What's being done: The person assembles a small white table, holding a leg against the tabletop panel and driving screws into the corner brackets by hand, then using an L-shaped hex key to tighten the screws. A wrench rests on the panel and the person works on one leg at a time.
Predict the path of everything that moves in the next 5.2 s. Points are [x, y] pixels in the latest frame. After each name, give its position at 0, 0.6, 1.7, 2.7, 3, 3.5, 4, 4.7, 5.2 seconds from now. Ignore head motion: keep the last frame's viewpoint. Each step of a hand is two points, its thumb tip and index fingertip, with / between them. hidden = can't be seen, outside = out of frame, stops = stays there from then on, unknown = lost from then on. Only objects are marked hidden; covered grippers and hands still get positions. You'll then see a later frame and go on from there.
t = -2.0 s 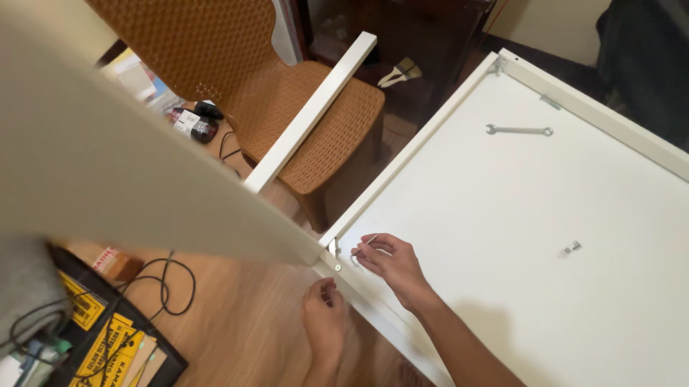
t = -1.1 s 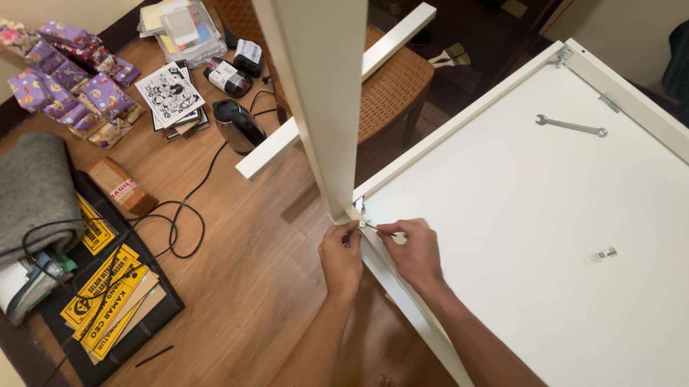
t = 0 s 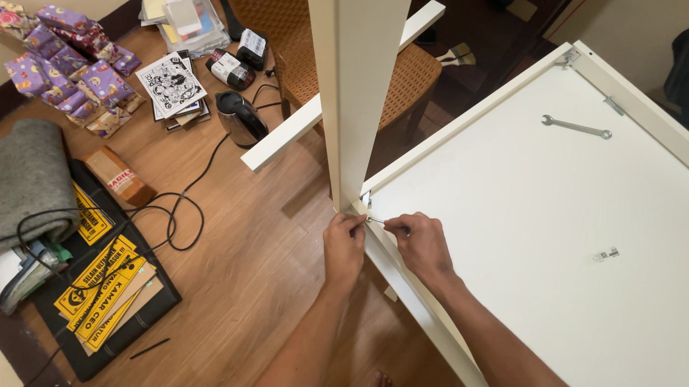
L-shaped hex key: [379, 221] [377, 229] [373, 203] [373, 207] [373, 209] [372, 212] [372, 215] hidden hidden
right hand: [397, 228]/[388, 225] [380, 237]/[382, 221] [370, 213]/[368, 205] [389, 210]/[388, 214] [388, 214]/[391, 217] [371, 219]/[376, 222] [381, 220]/[380, 222] [384, 224]/[378, 210] [382, 213]/[382, 220]

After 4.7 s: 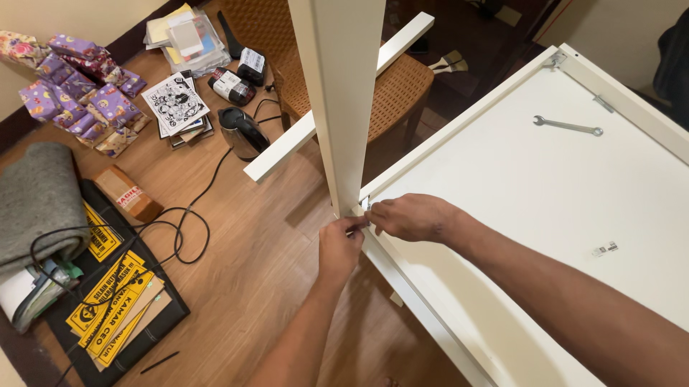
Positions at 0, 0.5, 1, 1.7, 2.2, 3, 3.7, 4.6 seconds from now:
L-shaped hex key: hidden hidden hidden hidden [370, 219] [351, 235] [379, 218] hidden
left hand: [357, 229]/[363, 218] [369, 222]/[371, 223] [365, 223]/[366, 216] [371, 223]/[372, 217] [353, 228]/[357, 222] [360, 227]/[363, 221] [372, 226]/[370, 219] [362, 230]/[368, 220]
right hand: [383, 229]/[376, 217] [381, 220]/[382, 226] [382, 223]/[376, 225] [366, 215]/[381, 235] [385, 214]/[375, 220] [364, 215]/[370, 234] [382, 205]/[393, 232] [370, 223]/[372, 224]

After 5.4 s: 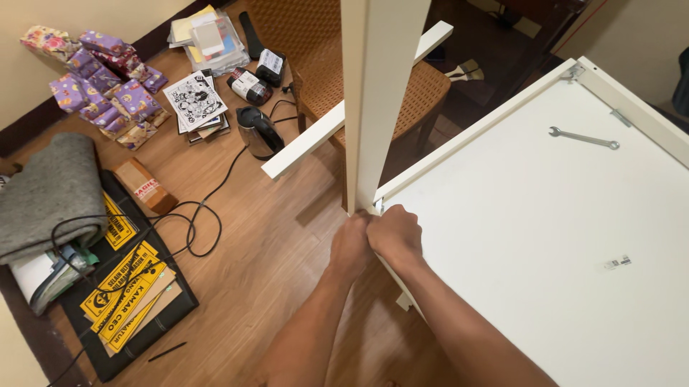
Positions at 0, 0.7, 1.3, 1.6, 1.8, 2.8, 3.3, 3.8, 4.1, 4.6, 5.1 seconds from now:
right hand: [375, 221]/[382, 232] [382, 210]/[382, 227] [379, 219]/[379, 216] [375, 222]/[374, 204] [385, 205]/[382, 224] [386, 210]/[392, 228] [390, 212]/[382, 217] [378, 221]/[384, 220] [378, 220]/[385, 231] [399, 206]/[401, 230] [401, 225]/[378, 221]

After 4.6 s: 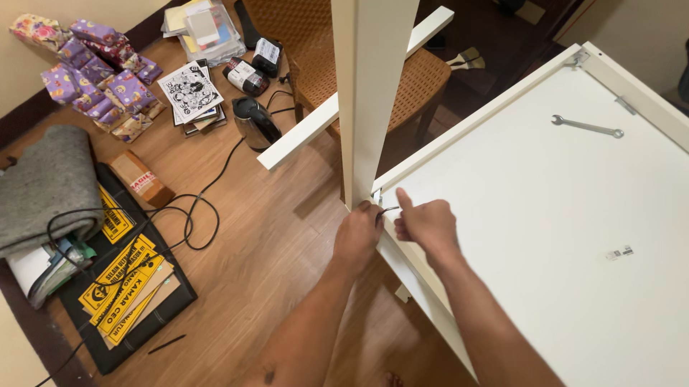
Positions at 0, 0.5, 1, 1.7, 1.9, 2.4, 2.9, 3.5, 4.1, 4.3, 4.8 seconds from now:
left hand: [381, 219]/[379, 216] [378, 223]/[380, 215] [395, 227]/[365, 216] [390, 234]/[375, 208] [395, 230]/[370, 214] [395, 227]/[378, 207] [382, 217]/[382, 211] [387, 220]/[373, 214] [387, 218]/[375, 214] [384, 217]/[382, 206] [386, 219]/[380, 213]
right hand: [398, 196]/[401, 220] [400, 214]/[377, 211] [387, 213]/[385, 203] [392, 203]/[394, 217] [388, 204]/[388, 210] [380, 209]/[391, 215] [386, 211]/[390, 206] [387, 205]/[381, 194] [389, 208]/[394, 215] [386, 201]/[384, 187] [394, 218]/[380, 215]

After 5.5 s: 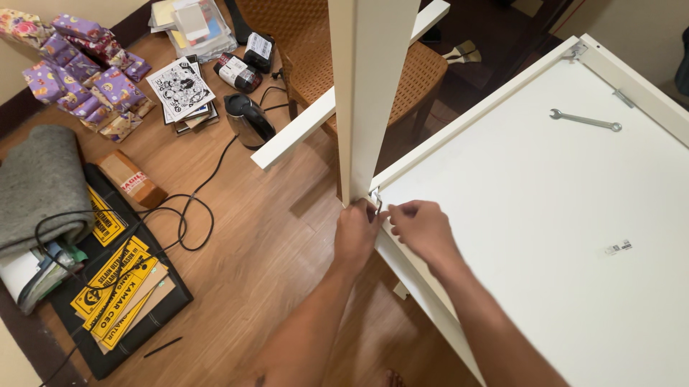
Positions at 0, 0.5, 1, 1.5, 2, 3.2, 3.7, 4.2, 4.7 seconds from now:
L-shaped hex key: [379, 206] [378, 211] [435, 206] [564, 269] [535, 276] [525, 262] stops
long silver screw: hidden hidden [416, 210] [524, 248] [520, 236] [510, 253] stops
silver combination wrench: [586, 119] [586, 119] [586, 119] [586, 119] [586, 119] [538, 150] [442, 201] [396, 197] [386, 202]
left hand: [385, 215]/[373, 214] [378, 217]/[377, 209] [425, 215]/[413, 210] [516, 249]/[518, 249] [506, 233]/[503, 217] [461, 250]/[457, 199] [403, 235]/[401, 223] [363, 202]/[326, 166] [374, 157]/[349, 151]
right hand: [391, 210]/[393, 217] [390, 208]/[375, 206] [452, 202]/[450, 196] [581, 276]/[576, 278] [540, 281]/[539, 281] [521, 157]/[524, 152] [449, 187]/[453, 193] [407, 189]/[404, 196] [390, 198]/[386, 206]

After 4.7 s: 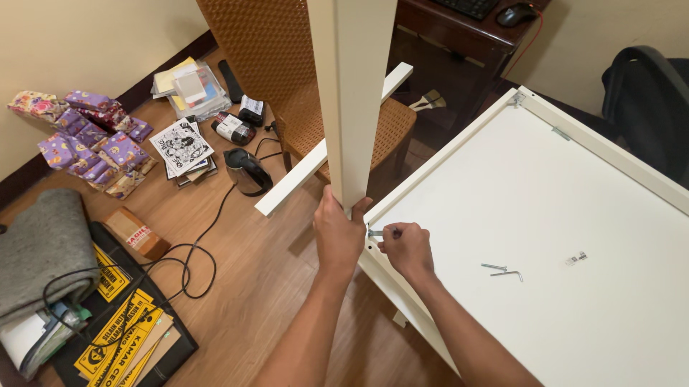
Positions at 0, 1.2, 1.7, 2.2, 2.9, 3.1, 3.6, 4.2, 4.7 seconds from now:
silver combination wrench: [382, 233] [402, 225] [387, 222] [382, 226] [377, 225] [372, 225] [373, 201] [371, 203] hidden
left hand: [369, 198]/[347, 195] [368, 196]/[344, 196] [368, 196]/[343, 197] [369, 196]/[343, 196] [369, 197]/[343, 197] [370, 195]/[342, 197] [369, 197]/[345, 195] [387, 150]/[351, 125] [392, 95]/[373, 89]
right hand: [385, 229]/[382, 237] [411, 227]/[412, 226] [391, 218]/[394, 225] [392, 199]/[395, 215] [388, 194]/[391, 210] [377, 195]/[382, 211] [368, 198]/[364, 206] [363, 188]/[361, 202] [378, 198]/[364, 218]

